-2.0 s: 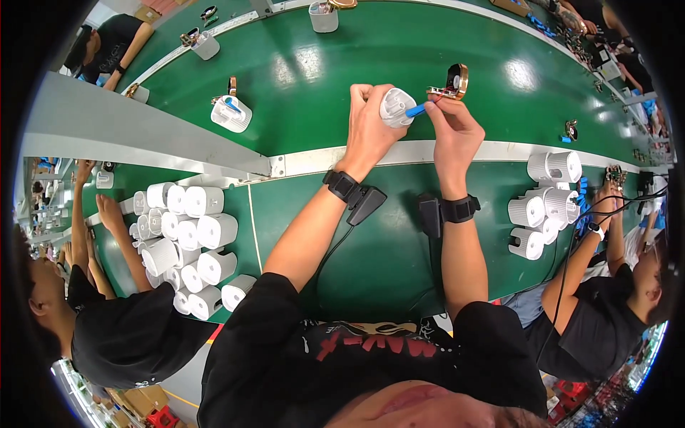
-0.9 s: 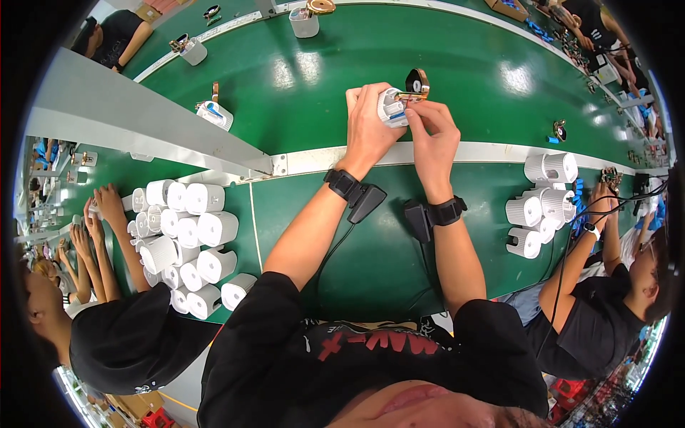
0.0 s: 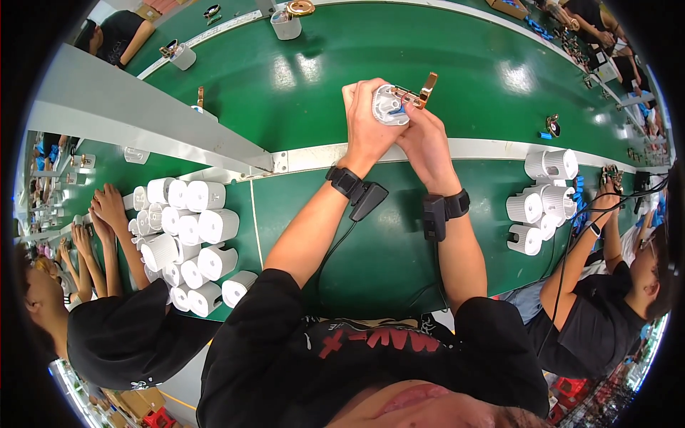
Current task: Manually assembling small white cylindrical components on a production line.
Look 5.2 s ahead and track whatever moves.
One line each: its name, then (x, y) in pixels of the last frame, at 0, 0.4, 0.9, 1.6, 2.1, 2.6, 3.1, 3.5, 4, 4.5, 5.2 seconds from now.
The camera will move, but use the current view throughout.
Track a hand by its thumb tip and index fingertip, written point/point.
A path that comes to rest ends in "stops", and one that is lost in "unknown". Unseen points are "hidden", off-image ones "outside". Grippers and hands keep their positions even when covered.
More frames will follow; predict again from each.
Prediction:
white cylindrical housing: (390, 105) (392, 105) (395, 105) (410, 118) (408, 113) (408, 114) (366, 89) (306, 81) (280, 88) stops
gold assembly with wired blue battery: (420, 93) (422, 94) (424, 92) (431, 91) (436, 92) (433, 95) (392, 91) (328, 70) (301, 75) stops
white cylindrical housing: (557, 200) (557, 200) (557, 200) (557, 200) (557, 200) (557, 200) (557, 200) (557, 200) (557, 200) (542, 192) (391, 105)
gold assembly with wired blue battery: (552, 125) (552, 125) (552, 125) (552, 125) (552, 125) (552, 125) (552, 125) (520, 121) (516, 131) (484, 115) (478, 121)
left hand: (408, 113)/(387, 86) (408, 114)/(389, 85) (410, 113)/(391, 85) (412, 134)/(409, 99) (414, 133)/(408, 98) (413, 134)/(406, 99) (386, 107)/(364, 75) (326, 92)/(284, 67) (519, 221)/(533, 200) (520, 210)/(532, 188) (389, 126)/(381, 88)
right hand: (410, 102)/(394, 97) (412, 102)/(395, 96) (414, 102)/(397, 93) (419, 102)/(416, 103) (426, 101)/(426, 101) (426, 104)/(426, 99) (459, 106)/(463, 101) (494, 125)/(510, 124) (454, 98)/(449, 97) (452, 101)/(454, 99) (458, 104)/(451, 95)

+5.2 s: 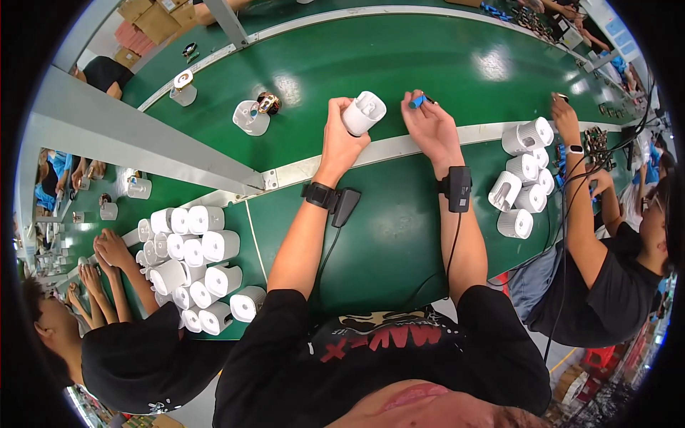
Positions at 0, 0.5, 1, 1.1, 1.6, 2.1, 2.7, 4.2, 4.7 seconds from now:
white cylindrical housing: (364, 112) (370, 120) (365, 114) (367, 113) (365, 115) (360, 113) (353, 108) (291, 105) (243, 121)
gold assembly with wired blue battery: (426, 101) (414, 92) (410, 90) (406, 89) (399, 95) (382, 97) (374, 106) (312, 107) hidden
left hand: (366, 132)/(352, 98) (381, 145)/(364, 101) (379, 132)/(358, 92) (377, 131)/(360, 92) (377, 133)/(364, 98) (376, 126)/(359, 93) (369, 121)/(349, 91) (315, 119)/(273, 94) (317, 114)/(303, 79)
right hand: (426, 99)/(418, 92) (406, 100)/(402, 96) (397, 107)/(399, 102) (394, 109)/(397, 103) (392, 115)/(395, 109) (382, 115)/(382, 103) (381, 108)/(369, 105) (449, 112)/(454, 108) (443, 115)/(445, 113)

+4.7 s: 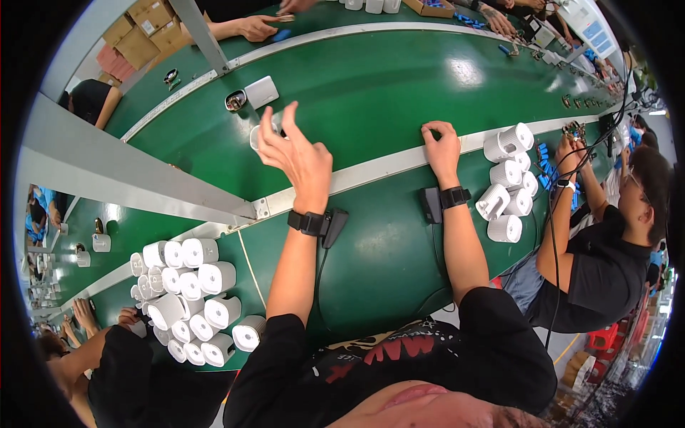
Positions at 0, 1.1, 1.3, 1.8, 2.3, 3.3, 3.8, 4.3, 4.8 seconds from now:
left hand: (302, 140)/(288, 106) (376, 151)/(377, 143) (379, 151)/(376, 134) (378, 150)/(364, 120) (371, 148)/(358, 123) (365, 146)/(353, 124) (365, 145)/(353, 123) unknown
right hand: (424, 130)/(426, 128) (407, 138)/(408, 136) (408, 140)/(408, 134) (404, 142)/(406, 124) (406, 141)/(405, 129) (404, 141)/(400, 135) (401, 141)/(398, 137) stops

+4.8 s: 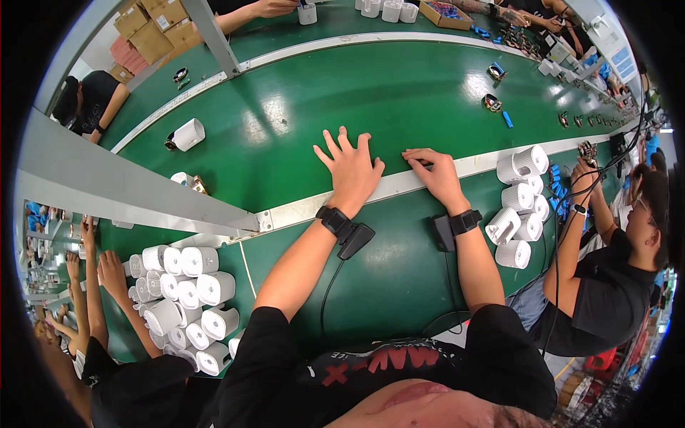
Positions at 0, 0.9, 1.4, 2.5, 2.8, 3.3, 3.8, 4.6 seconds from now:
white cylindrical housing: (502, 226) (502, 226) (502, 226) (502, 226) (502, 226) (502, 226) (501, 224) (356, 144)
gold assembly with wired blue battery: (491, 103) (491, 103) (491, 103) (491, 103) (491, 103) (463, 114) (462, 116) (486, 121)
left hand: (375, 160)/(365, 135) (380, 161)/(381, 151) (377, 162)/(378, 151) (374, 159)/(372, 151) (377, 157)/(375, 150) (480, 195)/(486, 180) (494, 242)/(517, 219) (362, 152)/(359, 125)

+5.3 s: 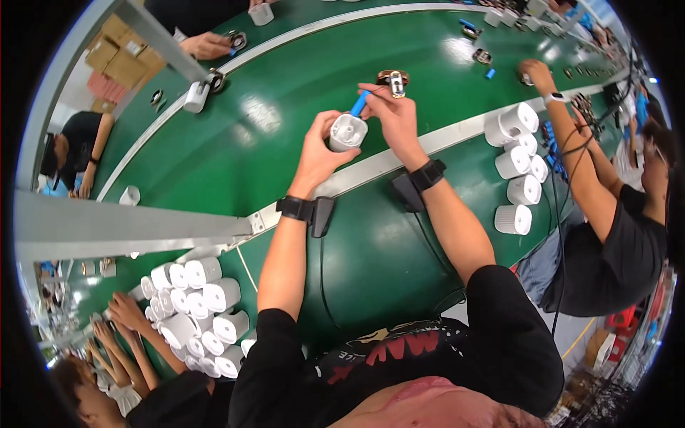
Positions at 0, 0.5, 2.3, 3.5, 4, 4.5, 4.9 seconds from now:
white cylindrical housing: (347, 133) (341, 130) (346, 136) (333, 132) (335, 133) (337, 132) (328, 126)
gold assembly with wired blue battery: (393, 82) (379, 93) (357, 99) (335, 98) (331, 98) (330, 100) (321, 95)
left hand: (356, 150)/(340, 115) (351, 148)/(343, 113) (352, 152)/(349, 114) (328, 138)/(328, 110) (331, 137)/(330, 110) unknown
right hand: (366, 96)/(355, 88) (362, 105)/(357, 95) (355, 121)/(356, 114) (342, 142)/(334, 104) (347, 132)/(336, 108) (354, 132)/(338, 108) (346, 140)/(335, 104)

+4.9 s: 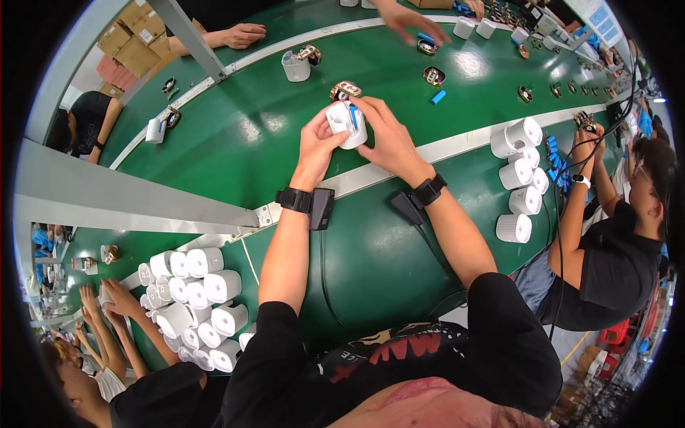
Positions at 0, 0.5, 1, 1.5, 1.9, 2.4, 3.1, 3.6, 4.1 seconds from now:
white cylindrical housing: (347, 124) (358, 125) (360, 127) (359, 130) (357, 129) (339, 123) (288, 135) stops
gold assembly with wired blue battery: (345, 92) (357, 98) (364, 102) (361, 105) (360, 104) (340, 98) (282, 115) stops
white cylindrical housing: (514, 228) (514, 228) (514, 228) (514, 228) (514, 228) (514, 228) (514, 228) (508, 225) (340, 127)
gold assembly with wired blue battery: (433, 77) (433, 77) (433, 77) (433, 77) (433, 77) (433, 77) (436, 108) (413, 110) (417, 103)
left hand: (348, 134)/(343, 104) (360, 146)/(354, 105) (361, 148)/(359, 109) (360, 150)/(357, 111) (359, 149)/(354, 110) (345, 139)/(334, 104) (416, 137)/(418, 113) (507, 236)/(525, 216) (359, 143)/(346, 108)
right hand: (361, 140)/(354, 104) (366, 112)/(354, 113) (367, 117)/(354, 115) (367, 117)/(353, 115) (365, 116)/(352, 115) (388, 105)/(383, 94) (378, 113)/(380, 113) (384, 111)/(388, 110) (390, 105)/(380, 100)

